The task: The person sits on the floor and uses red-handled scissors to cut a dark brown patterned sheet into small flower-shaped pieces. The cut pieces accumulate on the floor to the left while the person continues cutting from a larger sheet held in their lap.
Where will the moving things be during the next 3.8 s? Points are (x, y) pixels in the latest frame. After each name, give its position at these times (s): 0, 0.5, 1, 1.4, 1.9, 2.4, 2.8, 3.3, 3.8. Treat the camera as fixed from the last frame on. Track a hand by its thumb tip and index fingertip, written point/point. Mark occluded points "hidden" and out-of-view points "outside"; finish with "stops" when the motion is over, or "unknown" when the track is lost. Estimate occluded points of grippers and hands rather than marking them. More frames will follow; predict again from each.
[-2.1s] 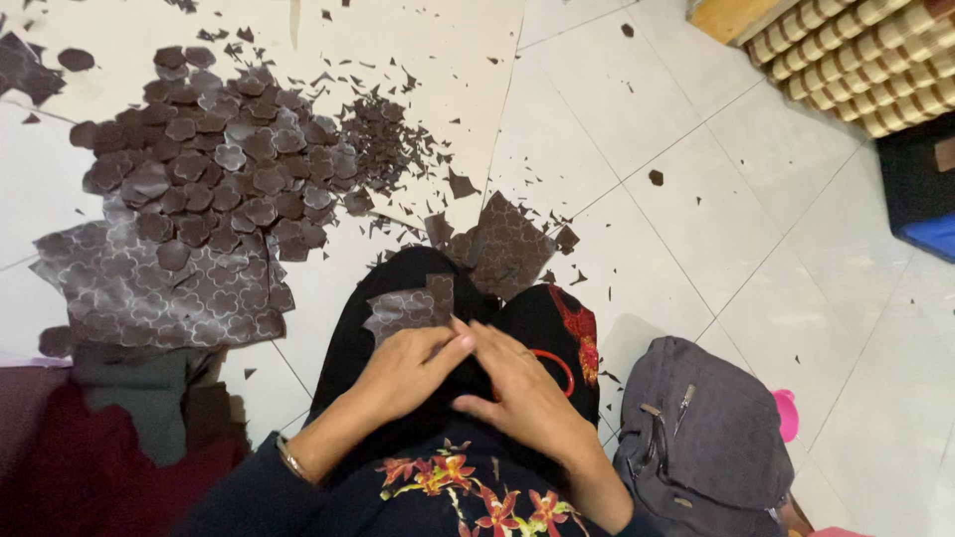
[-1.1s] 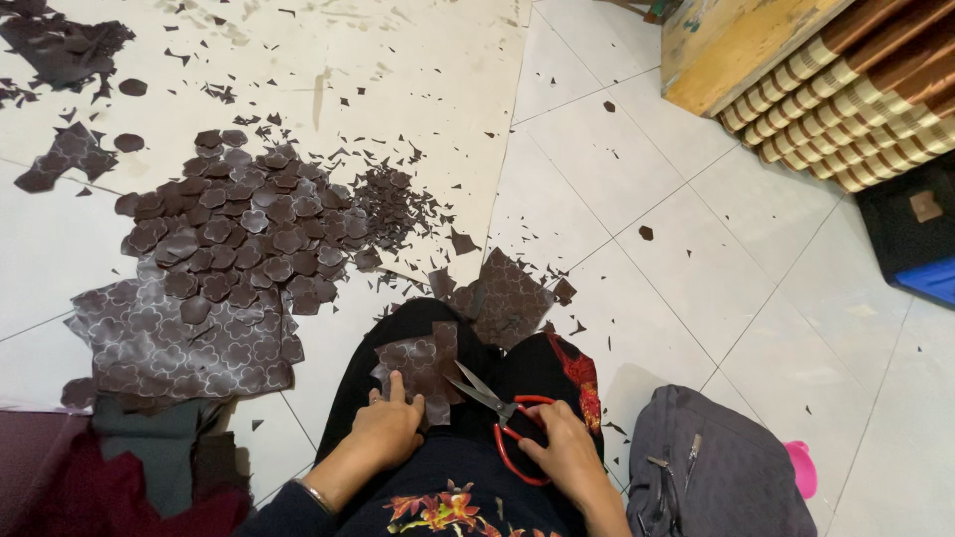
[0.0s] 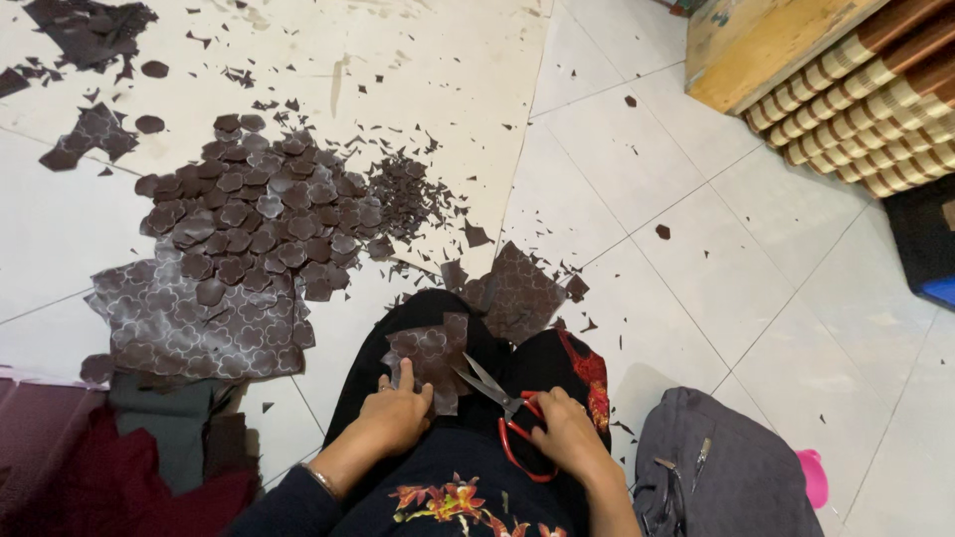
red-handled scissors: (510, 407) (520, 412) (526, 375) (521, 337) (521, 339) (510, 326) (536, 318) stops
wide brown patterned sheet piece: (422, 367) (428, 370) (432, 372) (451, 346) (419, 298) (434, 395) (425, 395) stops
narrow brown patterned sheet strip: (457, 337) (457, 337) (457, 337) (457, 337) (457, 337) (492, 335) (515, 320) (498, 313) (492, 309)
left hand: (425, 423)/(429, 383) (398, 374)/(403, 359) (415, 394)/(394, 351) (419, 351)/(418, 338) (377, 311)/(371, 298) (416, 374)/(426, 356) (478, 338)/(475, 320) (455, 305)/(464, 298) (463, 319)/(468, 298)
right hand: (535, 431)/(535, 404) (534, 411)/(544, 408) (523, 408)/(511, 383) (503, 338)/(492, 346) (493, 336)/(503, 336) (481, 322)/(497, 316) (500, 323)/(511, 314) stops

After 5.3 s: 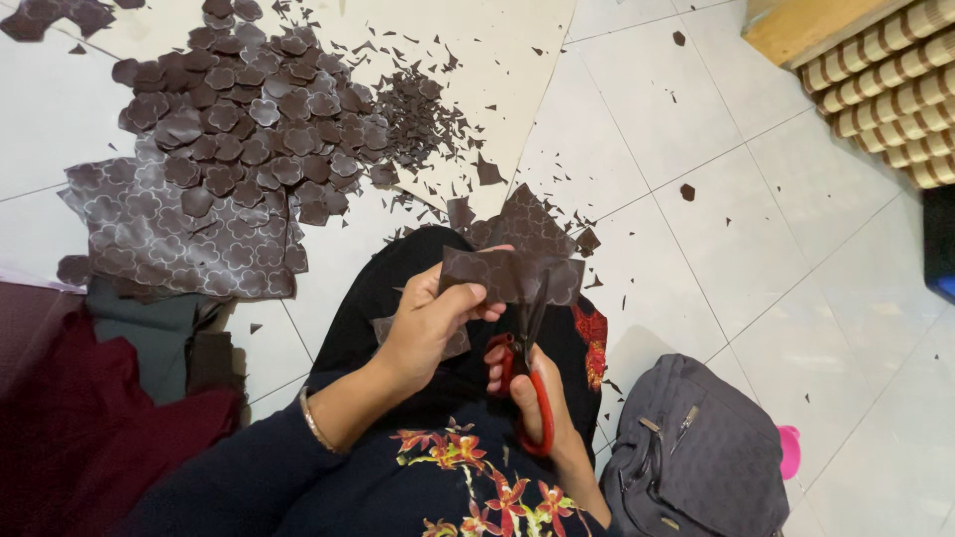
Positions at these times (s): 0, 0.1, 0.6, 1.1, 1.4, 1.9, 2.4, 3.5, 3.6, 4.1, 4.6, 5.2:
narrow brown patterned sheet strip: (510, 277) (511, 281) (503, 288) (500, 291) (498, 293) (499, 294) (495, 294) (498, 295) (498, 296) (498, 294) (465, 281) (453, 277)
left hand: (479, 286)/(504, 258) (480, 297)/(503, 258) (478, 313)/(498, 253) (504, 311)/(495, 254) (504, 312)/(494, 261) (504, 315)/(494, 262) (503, 316)/(494, 264) (509, 313)/(493, 258) (508, 313)/(497, 259) (504, 309)/(491, 255) (484, 293)/(470, 245) (471, 285)/(468, 246)
right hand: (522, 380)/(496, 353) (526, 382)/(496, 351) (532, 390)/(491, 360) (525, 396)/(479, 371) (526, 395)/(479, 364) (536, 393)/(485, 378) (534, 394)/(487, 378) (536, 398)/(482, 378) (538, 399)/(483, 378) (534, 404)/(482, 374) (524, 396)/(479, 363) (550, 385)/(502, 358)

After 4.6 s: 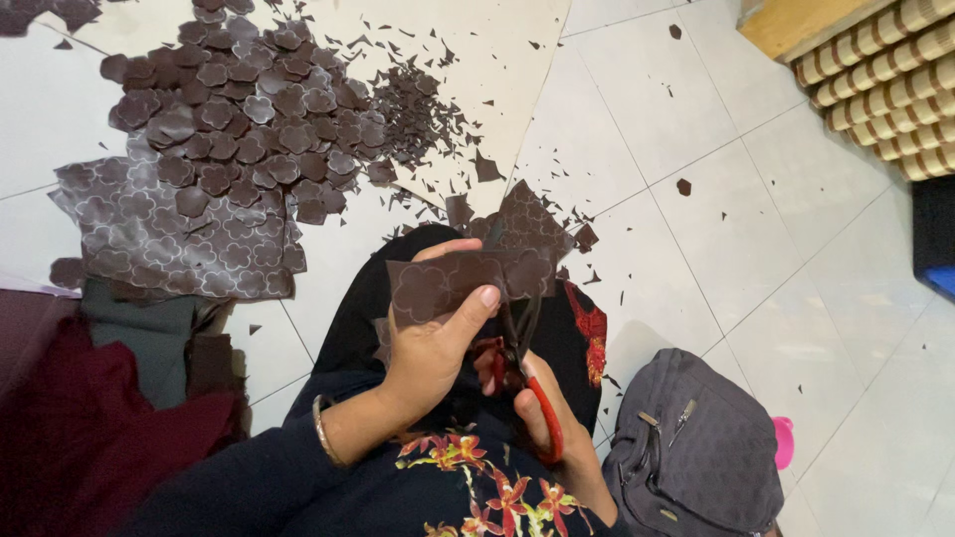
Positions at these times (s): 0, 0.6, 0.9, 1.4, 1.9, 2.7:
red-handled scissors: (516, 359) (534, 351) stops
narrow brown patterned sheet strip: (470, 282) (457, 278) (445, 268) (440, 271) (440, 258) (446, 246)
left hand: (489, 294)/(473, 245) (475, 286)/(471, 246) (500, 303)/(493, 255) (513, 307)/(500, 253) (509, 305)/(499, 243) (510, 299)/(504, 240)
right hand: (528, 396)/(482, 361) (554, 384)/(504, 356) (544, 398)/(493, 373) (544, 400)/(500, 381) (549, 395)/(507, 376) (545, 391)/(511, 388)

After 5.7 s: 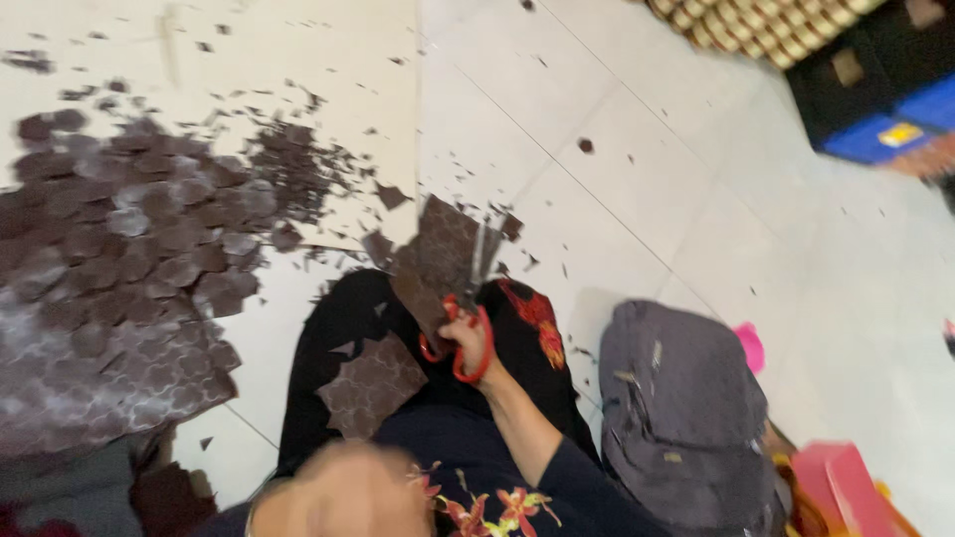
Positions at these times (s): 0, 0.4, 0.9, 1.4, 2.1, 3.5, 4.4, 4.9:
red-handled scissors: (469, 304) (461, 292) (492, 260) (443, 286) (438, 298) (432, 299) (470, 335) (473, 335)
narrow brown patterned sheet strip: (422, 306) (415, 330) (419, 260) (384, 234) (403, 252) (391, 247) (418, 309) (427, 314)
right hand: (441, 325)/(432, 316) (445, 308)/(434, 301) (463, 264)/(458, 256) (430, 285)/(423, 302) (436, 297)/(414, 303) (441, 303)/(411, 309) (497, 373)/(444, 337) (508, 379)/(454, 354)

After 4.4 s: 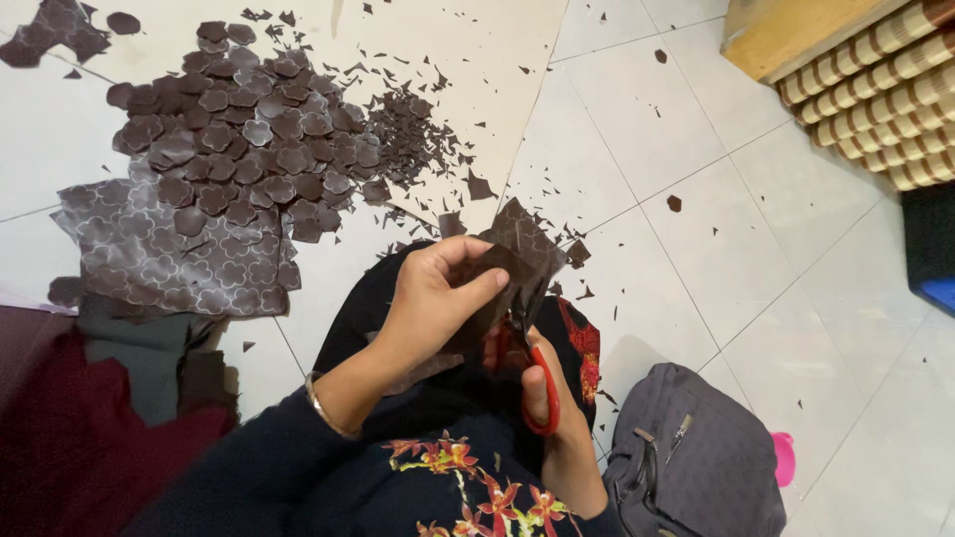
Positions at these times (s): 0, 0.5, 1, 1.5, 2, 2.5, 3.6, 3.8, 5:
red-handled scissors: (521, 334) (524, 334) (524, 341) (528, 343) (530, 345) (530, 344) (562, 318) (558, 317) (555, 343)
narrow brown patterned sheet strip: (485, 291) (492, 299) (490, 299) (490, 301) (483, 308) (486, 305) (488, 307) (510, 302) (514, 249)
left hand: (502, 276)/(504, 263) (506, 286)/(506, 262) (502, 290)/(507, 265) (501, 291)/(506, 266) (499, 295)/(504, 269) (502, 296)/(505, 264) (491, 274)/(485, 262) (490, 270)/(481, 256) (491, 277)/(506, 253)
right hand: (539, 376)/(491, 329) (549, 385)/(496, 348) (560, 387)/(490, 351) (573, 388)/(505, 374) (575, 392)/(511, 367) (582, 393)/(504, 372) (540, 366)/(525, 310) (512, 345)/(521, 305) (559, 378)/(525, 348)

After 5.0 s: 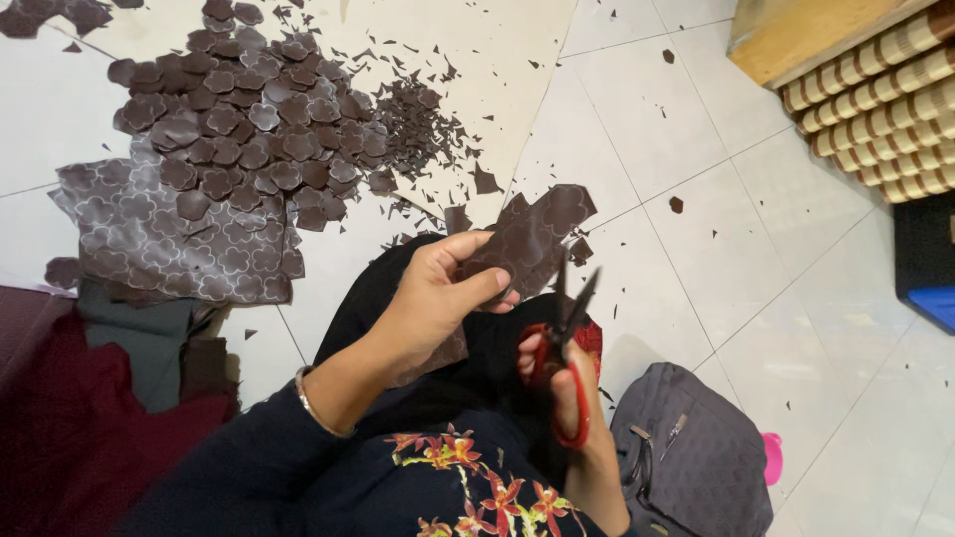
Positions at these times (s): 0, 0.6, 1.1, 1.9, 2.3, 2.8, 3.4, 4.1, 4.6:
red-handled scissors: (561, 342) (537, 364) (541, 363) (543, 359) (543, 358) (547, 357) (548, 357) (558, 354) (561, 359)
narrow brown patterned sheet strip: (527, 246) (542, 245) (559, 267) (567, 274) (567, 272) (569, 273) (571, 273) (577, 283) (580, 292)
left hand: (504, 274)/(518, 250) (518, 287)/(530, 252) (532, 307)/(539, 254) (536, 313)/(508, 283) (535, 313)/(508, 283) (537, 315)/(507, 284) (538, 314)/(509, 284) (535, 316)/(511, 276) (533, 313)/(513, 267)
right hand: (566, 376)/(530, 345) (543, 406)/(515, 380) (547, 408)/(512, 363) (563, 409)/(514, 355) (565, 410)/(509, 357) (572, 408)/(525, 350) (575, 402)/(520, 341) (583, 406)/(531, 342) (586, 406)/(538, 342)

